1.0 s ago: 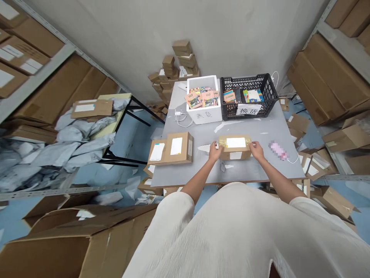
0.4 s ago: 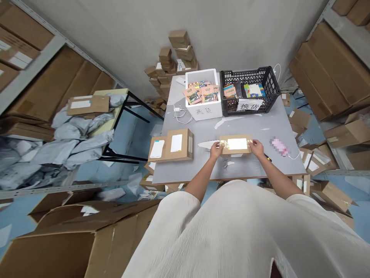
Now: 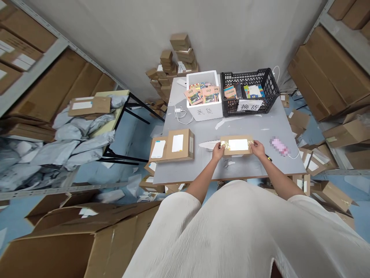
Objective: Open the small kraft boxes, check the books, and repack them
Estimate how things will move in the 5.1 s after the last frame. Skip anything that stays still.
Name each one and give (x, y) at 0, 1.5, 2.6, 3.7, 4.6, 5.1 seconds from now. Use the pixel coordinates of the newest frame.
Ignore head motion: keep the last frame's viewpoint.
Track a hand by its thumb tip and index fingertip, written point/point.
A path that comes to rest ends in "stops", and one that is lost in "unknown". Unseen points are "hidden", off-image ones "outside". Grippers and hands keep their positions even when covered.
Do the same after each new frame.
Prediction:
small taped kraft box with white labels: (237, 145) (235, 149) (236, 148) (229, 144) (239, 140) (228, 141)
left hand: (225, 145)/(222, 142) (224, 151)/(219, 146) (224, 150)/(221, 148) (220, 144)/(214, 138) (233, 141)/(231, 136) (217, 144)/(213, 138)
right hand: (250, 143)/(250, 142) (247, 150)/(249, 146) (249, 147)/(249, 148) (237, 144)/(238, 143) (253, 140)/(250, 139) (237, 149)/(236, 144)

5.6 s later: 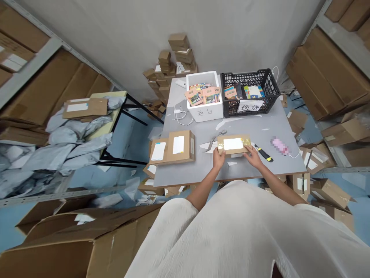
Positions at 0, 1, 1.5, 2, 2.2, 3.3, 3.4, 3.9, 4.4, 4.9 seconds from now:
small taped kraft box with white labels: (234, 144) (237, 144) (242, 143) stops
black and yellow utility knife: (264, 154) (265, 147) (271, 139) (250, 141) (240, 144) (239, 142) (241, 142) (255, 141) (265, 139) (285, 138)
left hand: (224, 150)/(220, 146) (233, 151)/(232, 146) (235, 150)/(236, 145) (235, 153)/(238, 149) (234, 155)/(237, 149) (233, 156)/(237, 148) stops
right hand: (243, 153)/(243, 145) (261, 157)/(263, 152) (266, 147)/(266, 146) (248, 143)/(246, 142) (244, 145)/(242, 144) (244, 143)/(244, 143) (245, 143)/(244, 143) (252, 142)/(251, 143) (260, 142)/(260, 142) (276, 141)/(275, 141)

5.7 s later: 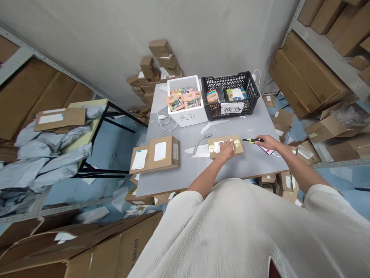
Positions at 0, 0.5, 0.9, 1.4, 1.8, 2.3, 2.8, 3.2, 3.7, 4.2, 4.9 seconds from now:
small taped kraft box with white labels: (225, 147) (218, 150) stops
black and yellow utility knife: (256, 140) (247, 144) (243, 144) (248, 152) (248, 155) (250, 158) (247, 150) (245, 151) (243, 150) (248, 142) (224, 139)
left hand: (234, 154)/(234, 145) (225, 159)/(226, 149) (225, 160)/(227, 150) (226, 161)/(227, 149) (226, 161)/(228, 150) (225, 160)/(228, 149) (224, 150)/(227, 140) (224, 148)/(226, 140) (225, 149)/(225, 140) (224, 149)/(225, 140) (216, 160)/(215, 150)
right hand: (255, 142)/(255, 141) (246, 147)/(248, 148) (242, 148)/(245, 148) (241, 152)/(246, 154) (241, 153)/(247, 156) (245, 156)/(250, 160) (245, 152)/(243, 150) (244, 153)/(241, 150) (242, 152)/(240, 148) (248, 144)/(247, 139) (226, 142)/(225, 141)

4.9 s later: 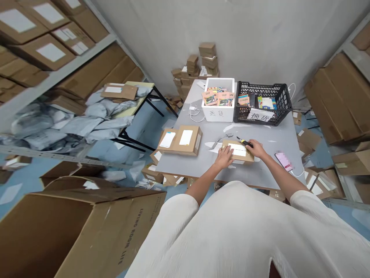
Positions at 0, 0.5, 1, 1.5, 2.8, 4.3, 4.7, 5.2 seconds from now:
small taped kraft box with white labels: (238, 151) (241, 146) (246, 143) (247, 144) (235, 150) stops
black and yellow utility knife: (246, 143) (254, 145) (255, 151) (261, 150) (262, 153) (268, 160) (263, 160) (261, 159)
left hand: (233, 160)/(234, 150) (236, 152)/(233, 143) (243, 148)/(242, 141) (254, 154)/(251, 142) (241, 161)/(245, 153) (243, 151)/(246, 145) (241, 152)/(248, 145) (240, 152)/(247, 144)
right hand: (247, 146)/(246, 144) (253, 147)/(253, 146) (254, 152)/(254, 153) (259, 150)/(260, 151) (260, 156)/(261, 156) (264, 157)/(266, 161) (261, 161)/(258, 157) (259, 161)/(257, 156)

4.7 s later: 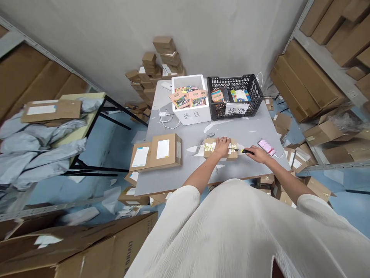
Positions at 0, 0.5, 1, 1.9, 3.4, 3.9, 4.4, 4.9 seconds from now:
small taped kraft box with white labels: (221, 148) (220, 148) (221, 148) (221, 148) (222, 149) (230, 155) (229, 145) (230, 147)
black and yellow utility knife: (248, 151) (246, 152) (245, 151) (246, 148) (236, 144) (245, 142) (248, 146) (248, 147)
left hand: (226, 150)/(231, 141) (225, 150)/(230, 140) (225, 151)/(230, 141) (224, 152)/(229, 142) (216, 158)/(206, 145) (222, 154)/(214, 146) (217, 155)/(211, 146) (220, 156)/(212, 146)
right hand: (247, 154)/(243, 150) (245, 154)/(242, 149) (245, 153)/(242, 148) (246, 150)/(242, 146) (235, 147)/(235, 144) (243, 144)/(244, 142) (246, 148)/(246, 147) (245, 149)/(246, 148)

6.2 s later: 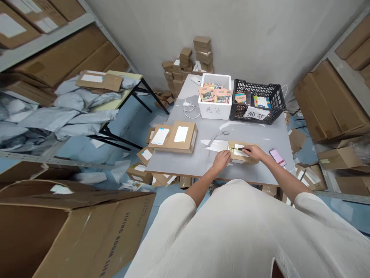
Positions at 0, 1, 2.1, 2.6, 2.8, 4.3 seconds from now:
black and yellow utility knife: (244, 150) (240, 148) (263, 152) (273, 152) (270, 153) (272, 161)
left hand: (230, 157)/(233, 154) (229, 156)/(232, 154) (228, 158)/(233, 152) (233, 157)/(238, 151) (249, 162)/(252, 153) (249, 163)/(250, 153)
right hand: (242, 150)/(240, 150) (240, 149)/(241, 152) (261, 153)/(261, 155) (273, 153)/(274, 157) (271, 152)/(272, 158) (268, 160)/(269, 163)

